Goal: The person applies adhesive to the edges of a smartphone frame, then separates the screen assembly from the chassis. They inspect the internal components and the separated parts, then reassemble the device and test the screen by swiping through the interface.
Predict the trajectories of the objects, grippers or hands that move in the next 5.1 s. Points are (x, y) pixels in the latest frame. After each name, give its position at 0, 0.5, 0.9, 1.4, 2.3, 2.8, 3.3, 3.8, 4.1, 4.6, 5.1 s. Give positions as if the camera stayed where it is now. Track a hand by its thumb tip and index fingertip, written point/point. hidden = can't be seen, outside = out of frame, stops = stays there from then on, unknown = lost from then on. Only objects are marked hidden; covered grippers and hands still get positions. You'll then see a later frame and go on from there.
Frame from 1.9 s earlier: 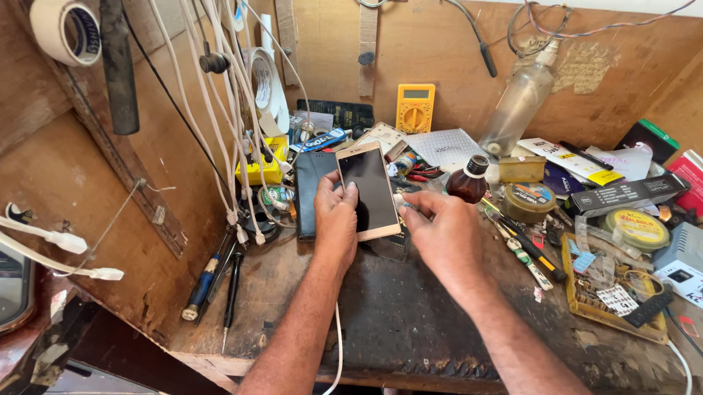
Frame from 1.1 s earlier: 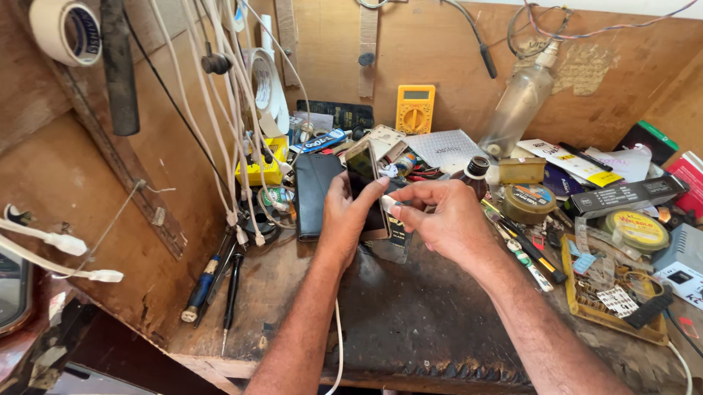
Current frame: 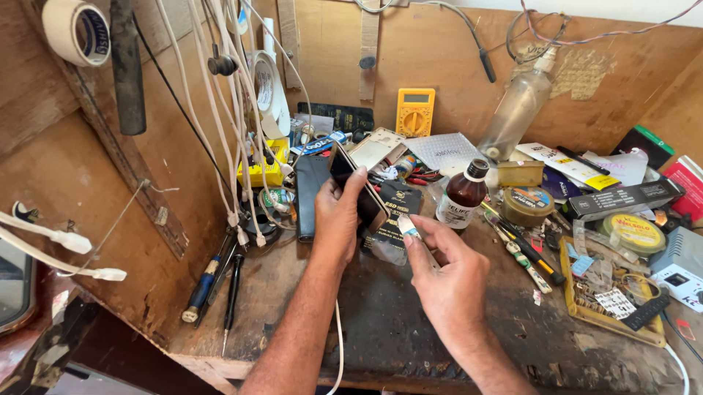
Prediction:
metal pry tool with yellow label: (416, 238) (408, 217) (402, 220) (406, 220) (399, 220) (397, 219) (397, 221) (402, 227) (399, 226) (397, 227) (397, 232)
left hand: (359, 171)/(363, 174) (340, 163)/(356, 168) (341, 159)/(355, 161) (349, 158)/(358, 166) (356, 161)/(361, 164) (355, 165)/(362, 166) (356, 167)/(361, 167) (344, 159)/(354, 160) stops
right hand: (410, 242)/(414, 218) (398, 215)/(408, 211) (394, 220)/(401, 209) (396, 216)/(405, 207) (395, 221)/(397, 217) (395, 224)/(397, 225) (395, 225)/(395, 226) (395, 225)/(399, 219) (391, 227)/(397, 220) (389, 227)/(393, 220) (387, 230)/(390, 226)

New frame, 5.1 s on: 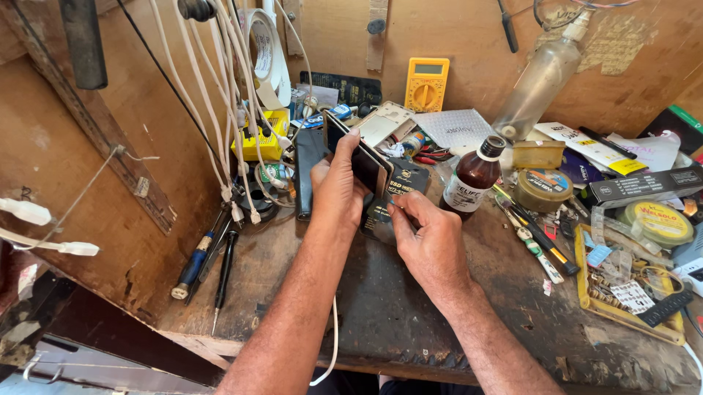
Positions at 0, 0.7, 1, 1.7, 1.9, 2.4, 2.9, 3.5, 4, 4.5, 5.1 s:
gold smartphone: (358, 156) (355, 155) (353, 154) (351, 155) (353, 153) (360, 143) (360, 151) (353, 171) (361, 172) (360, 173) (367, 175)
metal pry tool with yellow label: (402, 213) (402, 215) (401, 214) (397, 215) (396, 211) (416, 221) (423, 220) (422, 223) stops
left hand: (352, 133)/(359, 138) (348, 134)/(354, 140) (345, 134)/(358, 138) (342, 135)/(357, 139) (344, 131)/(351, 136) (331, 138)/(335, 136) (335, 153)/(316, 144) (326, 169)/(314, 175) (355, 210)/(369, 145) (357, 208)/(383, 140) (360, 219)/(412, 143)
right hand: (391, 210)/(394, 206) (389, 212)/(392, 205) (388, 211)/(392, 203) (386, 213)/(392, 209) (387, 211)/(390, 210) (411, 193)/(407, 195) (422, 191)/(416, 197) (418, 198)/(414, 201) stops

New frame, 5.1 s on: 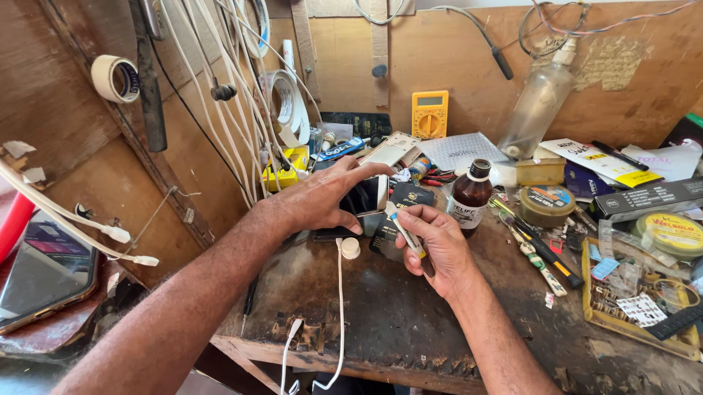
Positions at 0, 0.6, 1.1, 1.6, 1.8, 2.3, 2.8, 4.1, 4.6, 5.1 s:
gold smartphone: (358, 197) (355, 201) (352, 205) (359, 171) (385, 153) (390, 187) stops
metal pry tool with yellow label: (409, 237) (408, 237) (406, 235) (423, 220) (431, 218) (429, 211) (430, 190) (424, 173) (420, 179) (424, 192)
left hand: (356, 236)/(393, 169) (354, 238)/(386, 177) (353, 246)/(383, 178) (373, 201)/(374, 128) (414, 161)/(377, 97) (409, 206)/(384, 144) (407, 196)/(375, 141) (409, 199)/(377, 141) (410, 199)/(379, 143) (408, 204)/(383, 146)
right hand: (406, 213)/(403, 218) (403, 210)/(398, 216) (401, 210)/(398, 215) (426, 197)/(422, 201) (436, 196)/(431, 196) (422, 203)/(427, 201) (428, 189)/(430, 183) (409, 168)/(410, 148) (409, 178)/(407, 162) (412, 190)/(413, 173)

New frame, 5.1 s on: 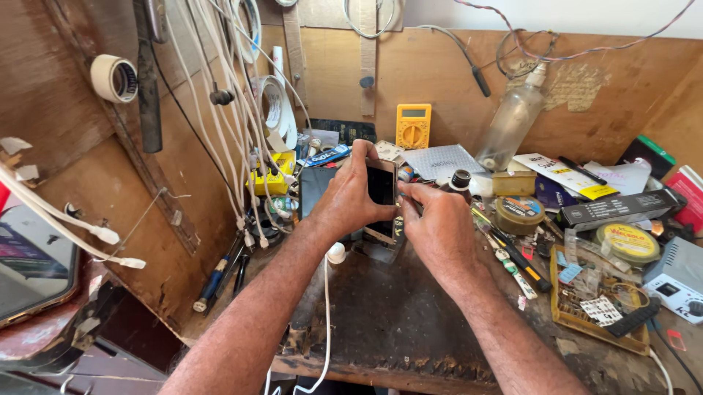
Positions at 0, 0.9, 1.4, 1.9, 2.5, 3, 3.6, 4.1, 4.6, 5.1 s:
metal pry tool with yellow label: (411, 201) (408, 210) (400, 236) (395, 241) (394, 241) (395, 240) (401, 242) (408, 242) stops
left hand: (396, 211)/(373, 155) (406, 186)/(373, 159) (403, 190)/(371, 159) (401, 192)/(369, 159) (399, 194)/(370, 162) (397, 195)/(361, 143) (399, 194)/(374, 168) (400, 198)/(374, 179) (397, 192)/(367, 176) (398, 190)/(369, 180)
right hand: (400, 198)/(401, 182) (403, 212)/(402, 201) (397, 237)/(397, 231) (394, 244)/(393, 236) (394, 244)/(392, 238) (396, 245)/(395, 236) (396, 244)/(396, 236) (400, 237)/(400, 227) (397, 238)/(398, 231) (398, 239)/(399, 235)

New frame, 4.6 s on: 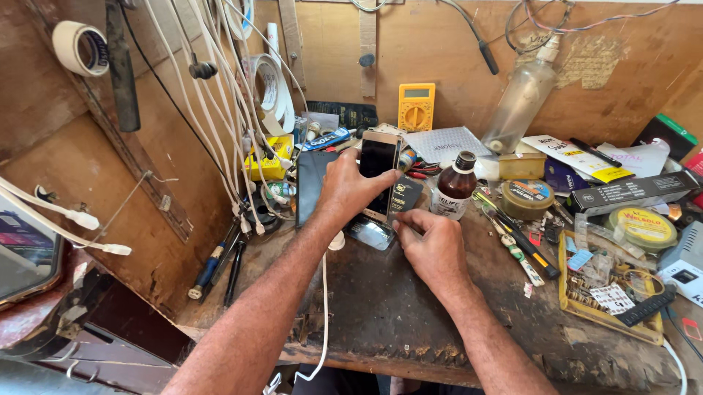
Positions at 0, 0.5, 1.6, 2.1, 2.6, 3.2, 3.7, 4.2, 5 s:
gold smartphone: (378, 174) (380, 174) (376, 174) (358, 156) (354, 173) (351, 180) (358, 180) (362, 181) (378, 192)
metal pry tool with yellow label: (406, 226) (408, 224) (407, 226) (420, 219) (407, 224) (396, 209) (399, 236) stops
left hand: (397, 174)/(367, 158) (398, 173)/(368, 162) (390, 171)/(375, 161) (358, 153)/(351, 143) (332, 161)/(359, 155) (326, 168)/(354, 163) (334, 169)/(360, 162) (341, 167)/(364, 164) (371, 191)/(374, 164)
right hand: (396, 223)/(398, 215) (398, 223)/(399, 220) (397, 225)/(403, 224) (407, 210)/(417, 206) (396, 222)/(405, 218) (379, 209)/(391, 190) (377, 156)/(382, 152) (393, 109)/(400, 110) (362, 168)/(361, 145)

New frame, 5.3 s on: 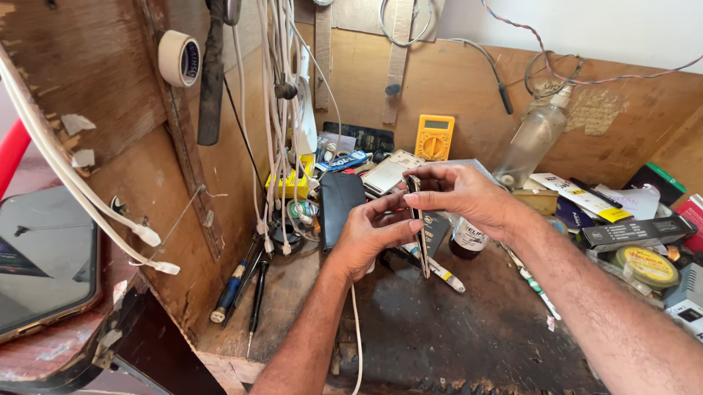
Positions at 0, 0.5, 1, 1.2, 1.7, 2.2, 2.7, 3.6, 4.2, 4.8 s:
gold smartphone: (418, 226) (421, 228) (421, 230) (420, 229) (419, 229) (418, 225) (416, 208) (399, 216) stops
left hand: (414, 225)/(409, 192) (414, 227)/(412, 197) (414, 228)/(410, 199) (413, 227)/(409, 199) (412, 228)/(408, 198) (416, 232)/(411, 192) (371, 183)/(404, 209) (387, 199)/(396, 203) (399, 209)/(380, 183) (406, 213)/(368, 185)
right hand: (413, 201)/(403, 176) (419, 202)/(405, 179) (420, 202)/(407, 180) (421, 203)/(407, 180) (421, 203)/(408, 180) (422, 208)/(408, 174) (417, 239)/(411, 170) (416, 243)/(419, 208) (425, 248)/(430, 231) (428, 246)/(434, 231)

